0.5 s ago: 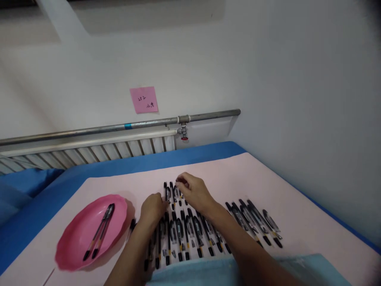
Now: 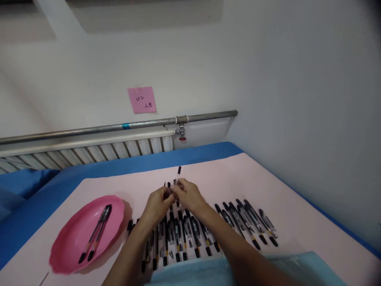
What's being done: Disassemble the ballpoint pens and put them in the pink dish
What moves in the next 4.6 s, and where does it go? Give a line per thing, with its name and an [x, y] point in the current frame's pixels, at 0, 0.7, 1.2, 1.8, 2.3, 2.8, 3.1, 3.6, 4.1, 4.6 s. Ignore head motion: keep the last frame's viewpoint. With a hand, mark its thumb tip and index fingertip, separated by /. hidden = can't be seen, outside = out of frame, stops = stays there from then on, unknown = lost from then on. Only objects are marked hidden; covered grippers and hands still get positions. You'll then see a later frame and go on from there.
clear pen with black grip: [177, 181] [182, 177] [165, 194] [166, 195] [171, 190] [175, 185] [175, 185] [174, 193] [172, 195] [169, 196]
thin black ink refill: hidden [160, 192] [143, 176] [143, 176] [164, 177] hidden hidden hidden hidden hidden
left hand: [172, 191]/[171, 197] [159, 197]/[158, 198] [146, 180]/[147, 177] [149, 179]/[147, 177] [157, 180]/[160, 180] [165, 202]/[170, 202] [165, 204]/[169, 204] [153, 186]/[152, 184] [155, 189]/[155, 187] [152, 183]/[151, 179]
right hand: [174, 185]/[174, 188] [178, 181]/[179, 184] [167, 202]/[167, 203] [168, 203]/[168, 204] [170, 193]/[172, 198] [174, 188]/[176, 192] [173, 189]/[175, 193] [175, 195]/[174, 198] [174, 196]/[175, 198] [170, 198]/[171, 199]

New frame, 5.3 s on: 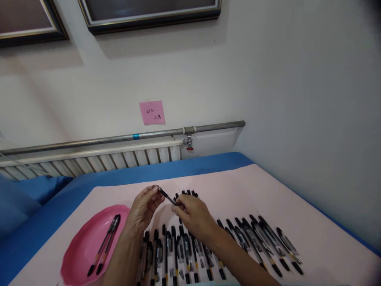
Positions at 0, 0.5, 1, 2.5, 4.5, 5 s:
clear pen with black grip: [174, 203] [174, 202] [175, 199] [187, 192] hidden [114, 243]
left hand: [158, 188]/[157, 187] [158, 187]/[157, 186] [158, 186]/[156, 186] [175, 202]/[175, 198] unknown
right hand: [175, 207]/[179, 211] [173, 207]/[174, 205] [177, 203]/[178, 207] [187, 192]/[188, 198] [179, 200]/[178, 201] [211, 179]/[205, 183]

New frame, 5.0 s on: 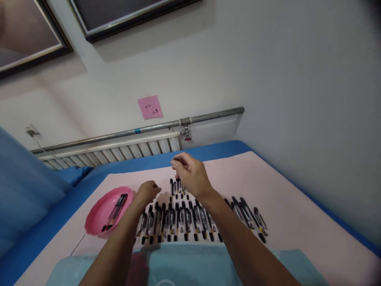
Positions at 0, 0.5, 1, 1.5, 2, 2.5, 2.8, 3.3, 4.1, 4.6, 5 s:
clear pen with black grip: [171, 190] [171, 190] [184, 167] [184, 166] [173, 187] [173, 191] [173, 190] [172, 190] [171, 190] [177, 181] [178, 181]
thin black ink refill: hidden [173, 187] [173, 186] [173, 185] [152, 174] [152, 175] [149, 174] [149, 174] [148, 174] hidden hidden
left hand: [159, 190]/[157, 191] [170, 188]/[167, 191] [177, 182]/[176, 181] [171, 188]/[169, 189] [157, 177]/[157, 174] [159, 177]/[157, 174] [154, 177]/[154, 175] [155, 177]/[154, 175] [155, 176]/[154, 176] [162, 177]/[164, 176] [172, 192]/[172, 191]
right hand: [175, 161]/[172, 164] [190, 156]/[187, 160] [183, 168]/[184, 172] [183, 167]/[184, 170] [175, 189]/[174, 190] [175, 191]/[174, 192] [175, 190]/[174, 192] [175, 190]/[175, 192] [173, 190]/[173, 192] [174, 182]/[173, 182] [176, 181]/[174, 181]

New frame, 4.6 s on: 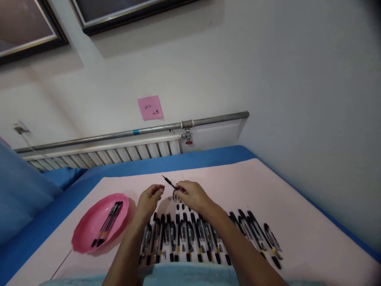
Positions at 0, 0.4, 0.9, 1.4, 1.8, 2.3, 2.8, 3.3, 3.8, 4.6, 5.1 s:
clear pen with black grip: [177, 189] [178, 189] [173, 199] [172, 198] [171, 198] [165, 195] [165, 195] [164, 195] [167, 194] [183, 183] [182, 183]
left hand: [163, 186]/[165, 185] [172, 202]/[173, 201] [155, 185]/[153, 183] [155, 186]/[154, 182] [158, 186]/[156, 183] [154, 183]/[154, 182] [152, 182]/[152, 181] [153, 182]/[152, 181] [156, 182]/[156, 181] [174, 195]/[176, 190] [171, 198]/[171, 195]
right hand: [176, 193]/[175, 193] [178, 191]/[176, 191] [175, 202]/[174, 203] [174, 202]/[174, 203] [172, 200]/[172, 202] [167, 197]/[165, 193] [168, 200]/[168, 196] [166, 195]/[166, 199] [168, 194]/[168, 198] [184, 181]/[183, 186] [182, 181]/[182, 186]

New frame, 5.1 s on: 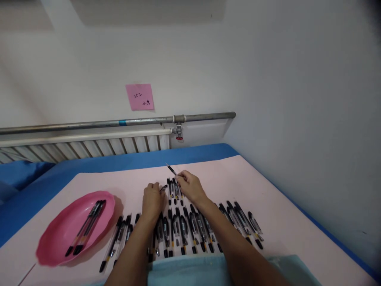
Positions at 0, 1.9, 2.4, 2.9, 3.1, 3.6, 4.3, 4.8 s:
clear pen with black grip: [178, 177] hidden [96, 222] stops
clear pen with black grip: [169, 191] [169, 191] [169, 191] [169, 191] [178, 179] [183, 176] [161, 200] [160, 201]
thin black ink refill: hidden hidden [175, 190] [175, 190] [170, 189] [160, 188] [134, 183] [133, 184]
right hand: [177, 176]/[177, 180] [172, 179]/[171, 178] [186, 168]/[184, 168] [181, 174]/[180, 175] [176, 179]/[177, 183] [178, 175]/[180, 179] [161, 202]/[159, 203] [161, 205]/[161, 206]

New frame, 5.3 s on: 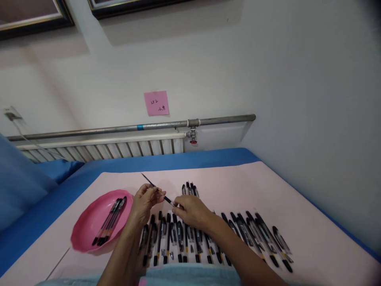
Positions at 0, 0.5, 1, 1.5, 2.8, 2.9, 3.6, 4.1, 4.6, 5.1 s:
clear pen with black grip: [174, 206] [191, 185] [196, 184] [195, 186] [181, 204] [181, 204] [175, 205] stops
left hand: [159, 187]/[154, 189] [174, 195]/[175, 194] [188, 199]/[190, 200] [185, 192]/[183, 191] [161, 192]/[160, 189] [163, 192]/[161, 190] [165, 191]/[164, 189] [165, 189]/[164, 191] stops
right hand: [174, 209]/[177, 211] [188, 185]/[188, 187] [190, 183]/[190, 185] [188, 187]/[188, 188] [179, 206]/[180, 206] [179, 205]/[180, 206] [173, 205]/[174, 211] stops

